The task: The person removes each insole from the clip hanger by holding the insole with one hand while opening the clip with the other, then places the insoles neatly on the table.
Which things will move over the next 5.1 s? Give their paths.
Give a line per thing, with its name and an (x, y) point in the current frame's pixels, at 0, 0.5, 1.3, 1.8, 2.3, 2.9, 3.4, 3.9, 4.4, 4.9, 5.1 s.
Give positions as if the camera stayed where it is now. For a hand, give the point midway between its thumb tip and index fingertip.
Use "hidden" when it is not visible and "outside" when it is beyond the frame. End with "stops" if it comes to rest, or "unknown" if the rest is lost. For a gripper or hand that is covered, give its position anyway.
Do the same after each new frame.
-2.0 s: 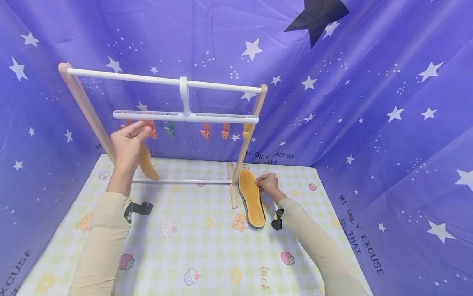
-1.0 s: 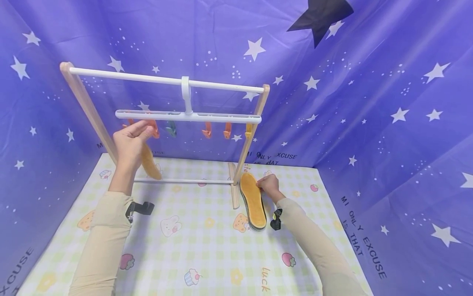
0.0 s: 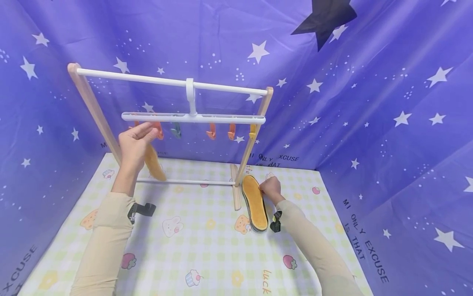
yellow fleece insole: (153, 162) (153, 162) (153, 162) (153, 162) (153, 162) (138, 166) (127, 163) (133, 162) (137, 163) stops
left hand: (164, 126) (163, 127) (144, 123) (141, 115) (146, 130) (140, 132) (133, 128) stops
right hand: (267, 189) (268, 189) (256, 173) (238, 166) (208, 158) (179, 154) (159, 152) (153, 154) stops

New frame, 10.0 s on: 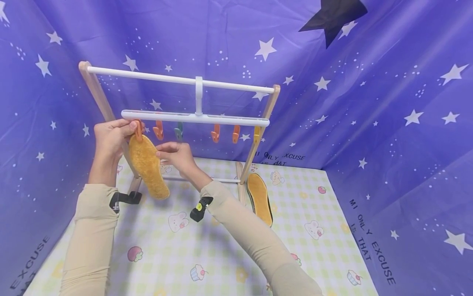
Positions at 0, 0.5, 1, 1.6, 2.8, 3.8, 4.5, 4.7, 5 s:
yellow fleece insole: (148, 165) (148, 165) (150, 167) (154, 168) (164, 169) (176, 169) (192, 170) (197, 170) (206, 171)
right hand: (161, 151) (162, 152) (164, 153) (167, 155) (178, 157) (191, 158) (209, 160) (214, 160) (222, 160)

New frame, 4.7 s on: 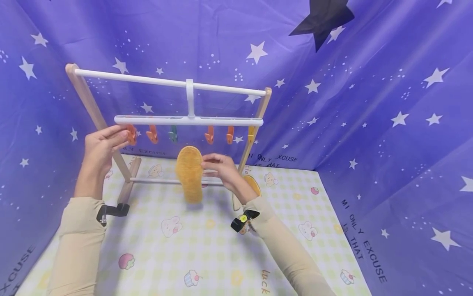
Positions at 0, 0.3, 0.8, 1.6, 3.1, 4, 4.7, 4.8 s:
yellow fleece insole: (190, 173) (199, 173) (211, 175) (228, 175) (255, 193) (255, 197) stops
right hand: (207, 163) (215, 163) (228, 164) (245, 164) (269, 177) (267, 181) stops

